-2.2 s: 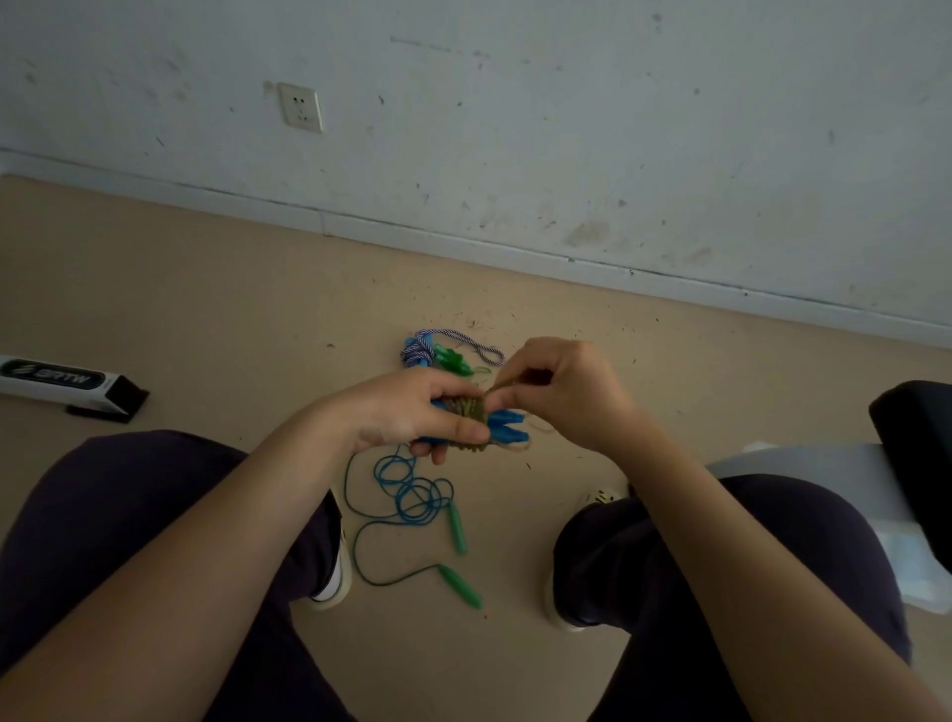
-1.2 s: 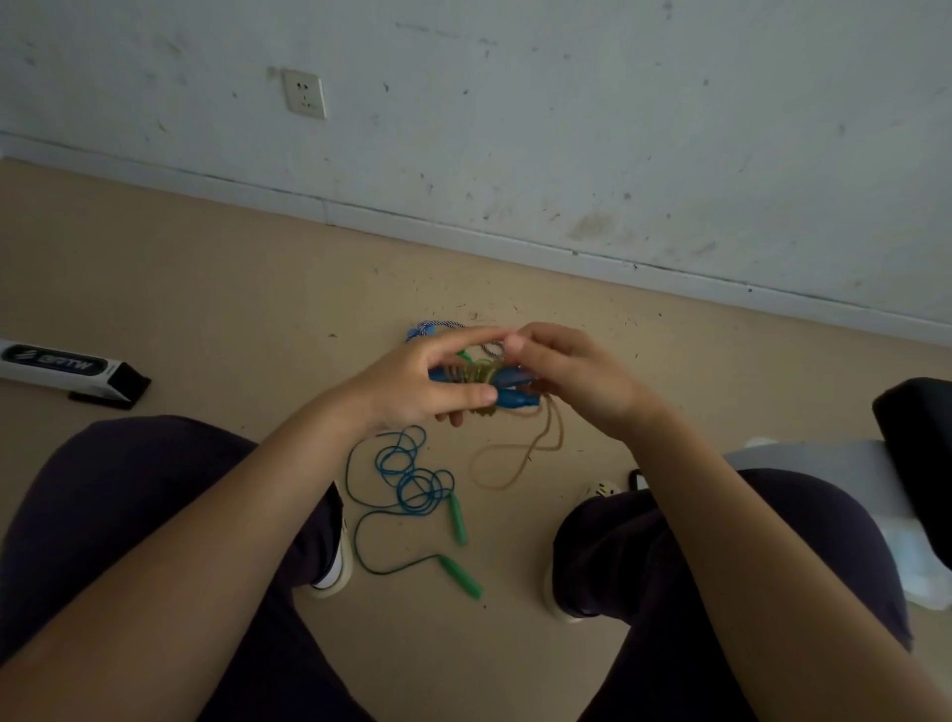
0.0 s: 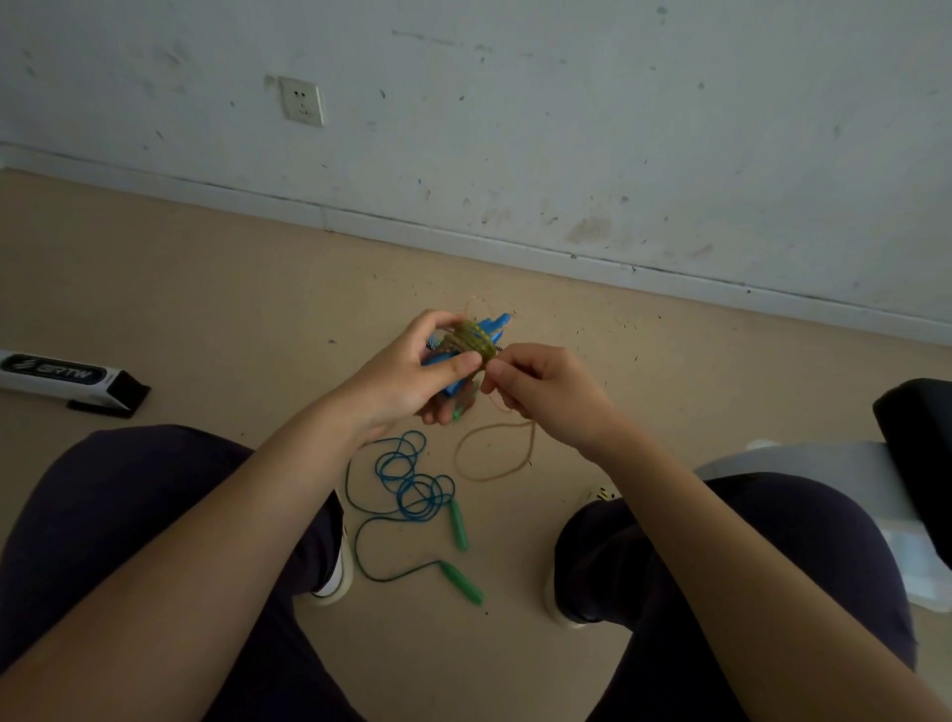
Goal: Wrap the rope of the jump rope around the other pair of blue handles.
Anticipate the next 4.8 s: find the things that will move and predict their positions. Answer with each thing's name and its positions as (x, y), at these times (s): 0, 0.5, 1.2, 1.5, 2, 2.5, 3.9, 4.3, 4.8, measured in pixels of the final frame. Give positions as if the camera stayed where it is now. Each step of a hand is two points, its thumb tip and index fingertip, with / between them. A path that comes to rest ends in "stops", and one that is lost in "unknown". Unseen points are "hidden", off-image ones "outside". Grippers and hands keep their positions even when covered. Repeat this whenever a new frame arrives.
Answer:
jump rope with blue handles and tan cord: (470, 342) (495, 398) (472, 410) (475, 415) (472, 411) (471, 371) (480, 405) (479, 410) (470, 421)
left hand: (476, 356)/(469, 321) (496, 417)/(497, 380) (508, 427)/(503, 404) (503, 447)/(496, 407) (507, 443)/(496, 406) (491, 371)/(482, 348) (509, 423)/(504, 399) (517, 431)/(514, 397) (497, 401)/(500, 402)
right hand: (494, 365)/(488, 388) (504, 354)/(504, 369) (477, 390)/(491, 399) (475, 397)/(499, 407) (484, 395)/(532, 397) (491, 360)/(490, 375) (491, 378)/(495, 383) (482, 375)/(502, 387) (513, 352)/(516, 358)

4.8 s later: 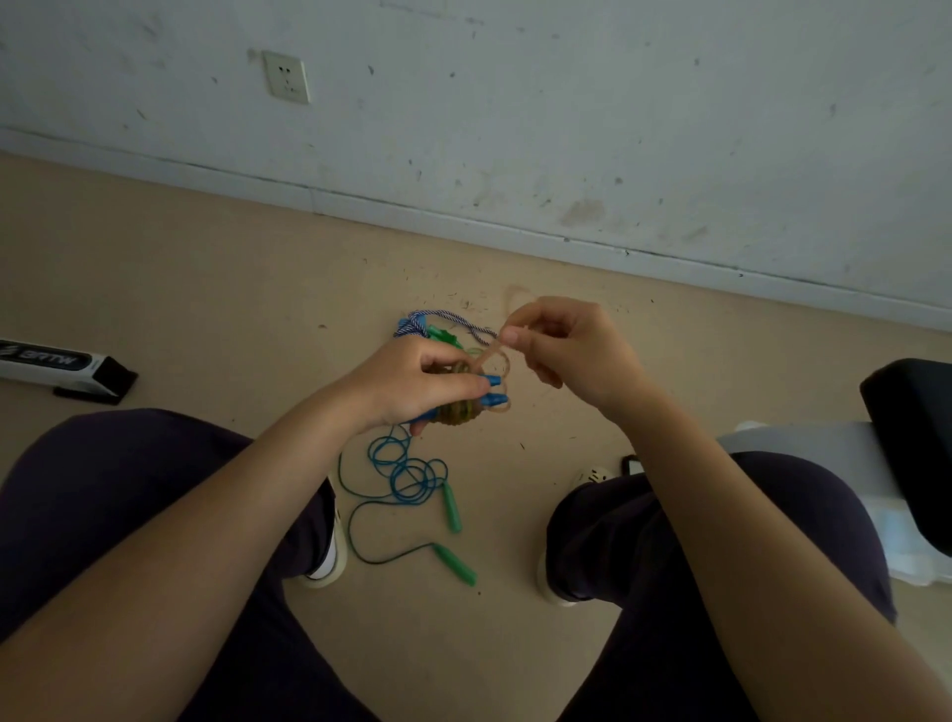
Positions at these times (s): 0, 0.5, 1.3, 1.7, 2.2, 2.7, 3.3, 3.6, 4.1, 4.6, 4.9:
jump rope with blue handles and tan cord: (460, 402) (466, 418) (472, 415) (470, 417) (433, 341) (446, 338) (454, 347) (459, 351) (459, 362) (436, 366) (443, 367)
left hand: (486, 382)/(489, 383) (509, 400)/(506, 398) (505, 388)/(506, 401) (505, 394)/(506, 396) (443, 296)/(442, 330) (447, 290)/(467, 316) (461, 295)/(468, 337) (462, 299)/(472, 339) (475, 318)/(472, 350) (453, 323)/(443, 356) (472, 346)/(456, 352)
right hand: (502, 332)/(506, 338) (467, 349)/(469, 360) (506, 299)/(498, 308) (508, 303)/(503, 307) (513, 313)/(516, 307) (495, 319)/(504, 322) (484, 322)/(504, 326) (487, 322)/(495, 327) (486, 335)/(491, 323) (550, 283)/(555, 287) (510, 327)/(528, 318)

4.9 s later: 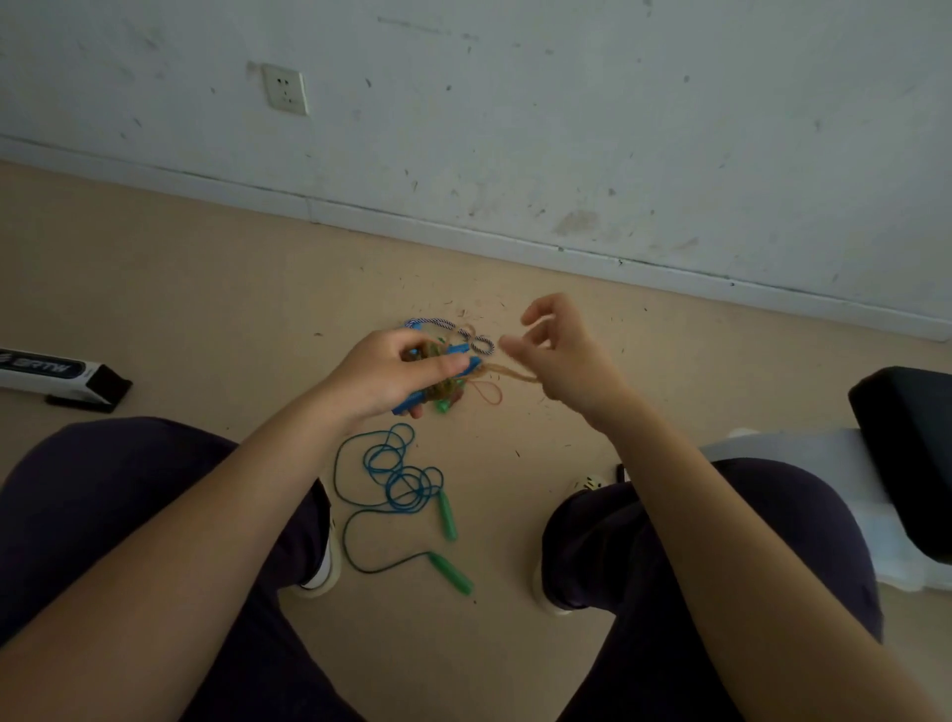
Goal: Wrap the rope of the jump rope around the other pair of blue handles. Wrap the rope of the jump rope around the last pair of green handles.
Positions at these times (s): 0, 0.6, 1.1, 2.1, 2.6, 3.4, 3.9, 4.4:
jump rope with blue handles and tan cord: (439, 375) (440, 365) (440, 362) (434, 345) (437, 369) stops
jump rope with green handles and blue cord: (408, 490) (408, 490) (408, 490) (408, 490) (408, 490) (419, 477) (465, 361) (417, 411)
left hand: (468, 355)/(452, 361) (471, 367)/(465, 336) (475, 366)/(472, 341) (452, 322)/(432, 315) (429, 351)/(408, 339) (425, 430)/(423, 440) (472, 307)/(467, 318) (451, 295)/(454, 308)
right hand: (505, 336)/(522, 327) (483, 364)/(495, 381) (488, 364)/(501, 385) (476, 317)/(483, 330) (465, 335)/(474, 330) (436, 421)/(438, 426) (499, 313)/(490, 327) (521, 297)/(505, 311)

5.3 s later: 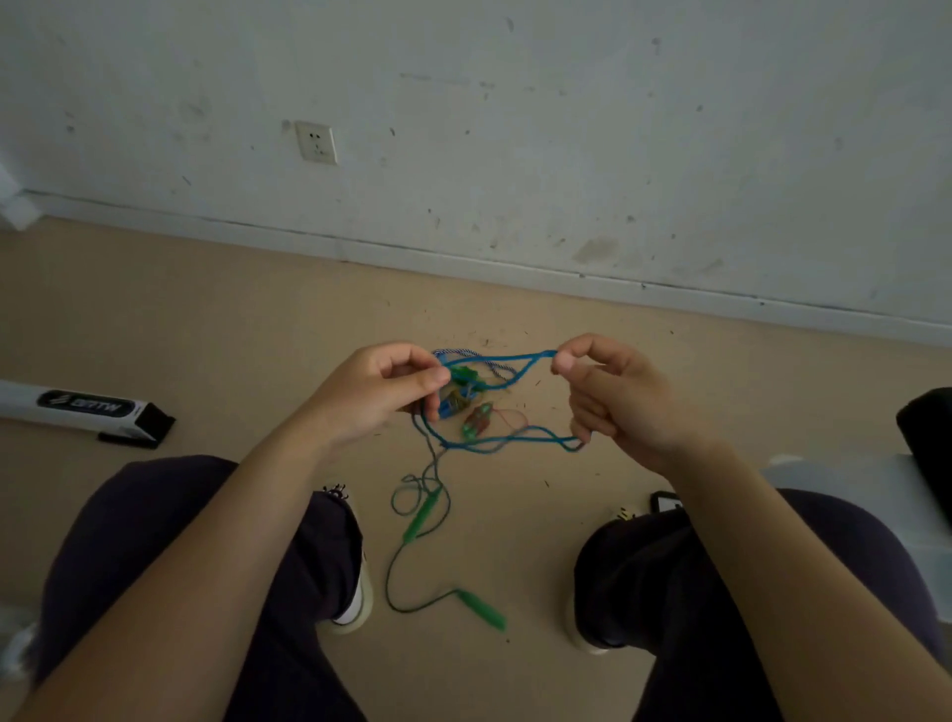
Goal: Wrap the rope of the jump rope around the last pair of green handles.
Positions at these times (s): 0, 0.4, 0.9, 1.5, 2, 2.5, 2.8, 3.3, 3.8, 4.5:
jump rope with green handles and blue cord: (454, 439) (461, 504) (487, 433) (506, 465) (494, 442) (497, 465) (498, 471) (481, 479) (491, 464) (494, 485)
left hand: (442, 375)/(444, 383) (483, 411)/(471, 441) (443, 373)/(424, 403) (468, 463)/(416, 474) (465, 419)/(458, 415) (473, 426)/(464, 394) (513, 454)/(514, 430) (501, 404)/(486, 410) (448, 401)/(416, 380) (530, 452)/(523, 440)
right hand: (554, 362)/(560, 372) (499, 400)/(499, 421) (543, 387)/(564, 406) (530, 387)/(569, 412) (517, 449)/(519, 447) (526, 390)/(514, 400) (518, 379)/(489, 378) (473, 445)/(480, 433) (515, 402)/(504, 406) (513, 394)/(503, 413)

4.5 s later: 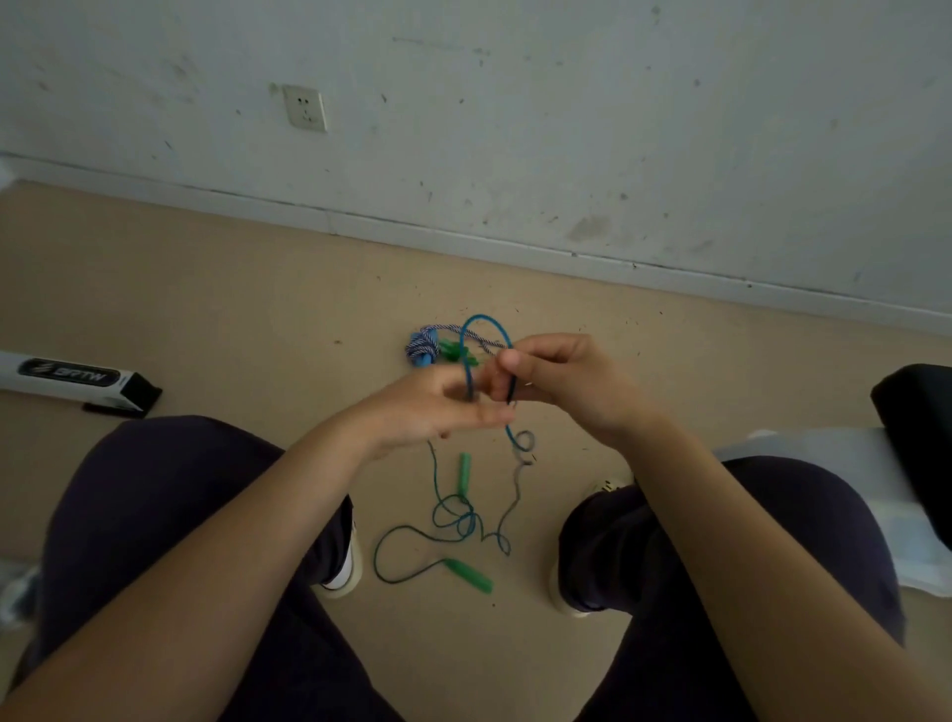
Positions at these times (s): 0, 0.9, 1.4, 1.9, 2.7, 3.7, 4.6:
jump rope with green handles and blue cord: (483, 447) (455, 461) (439, 424) (455, 376) (467, 429) (478, 359) (469, 417)
left hand: (519, 415)/(512, 405) (486, 395)/(476, 422) (446, 372)/(444, 399) (448, 366)/(448, 384) (476, 372)/(478, 395) (451, 359)/(449, 390) (469, 373)/(466, 397)
right hand: (504, 359)/(494, 378) (483, 388)/(494, 353) (521, 377)/(528, 381) (524, 359)/(532, 361) (489, 388)/(490, 373) (543, 338)/(545, 335) (521, 352)/(527, 355)

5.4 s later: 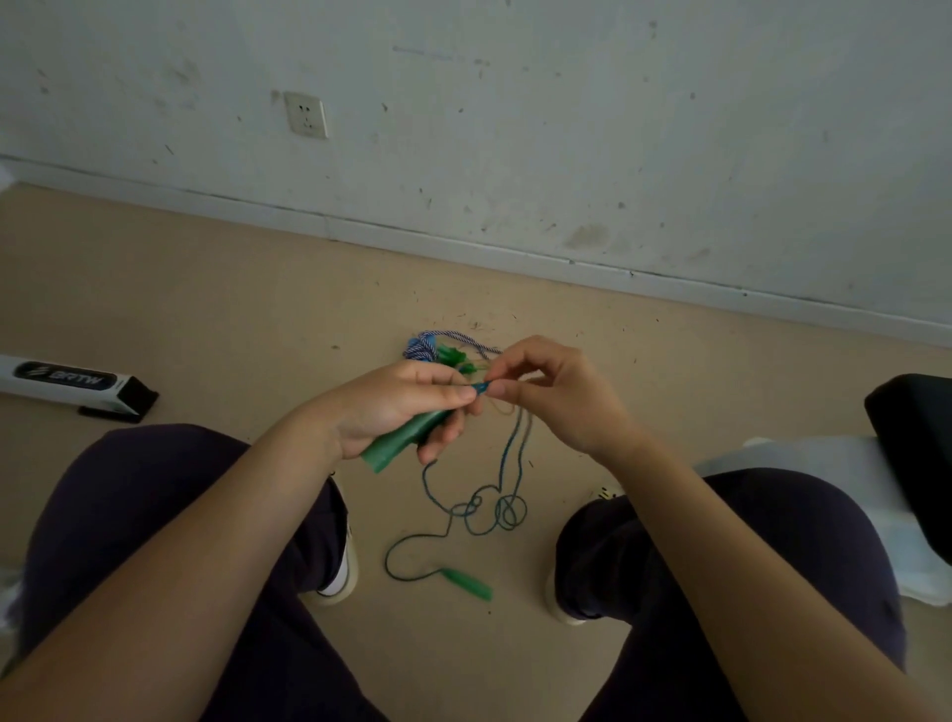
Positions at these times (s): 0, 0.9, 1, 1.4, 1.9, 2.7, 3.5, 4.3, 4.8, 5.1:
left hand: (475, 396)/(478, 415) (473, 380)/(466, 409) (477, 387)/(475, 412) (475, 397)/(477, 415) (470, 389)/(473, 407) (451, 379)/(452, 399) (468, 389)/(467, 410) (451, 368)/(460, 385) (465, 375)/(472, 392) (479, 385)/(478, 402)
right hand: (490, 388)/(493, 380) (479, 398)/(485, 382) (479, 399)/(483, 381) (482, 398)/(480, 382) (482, 398)/(487, 370) (509, 375)/(536, 368) (475, 403)/(482, 370) (549, 334)/(551, 333) (514, 357)/(521, 352) (478, 398)/(481, 380)

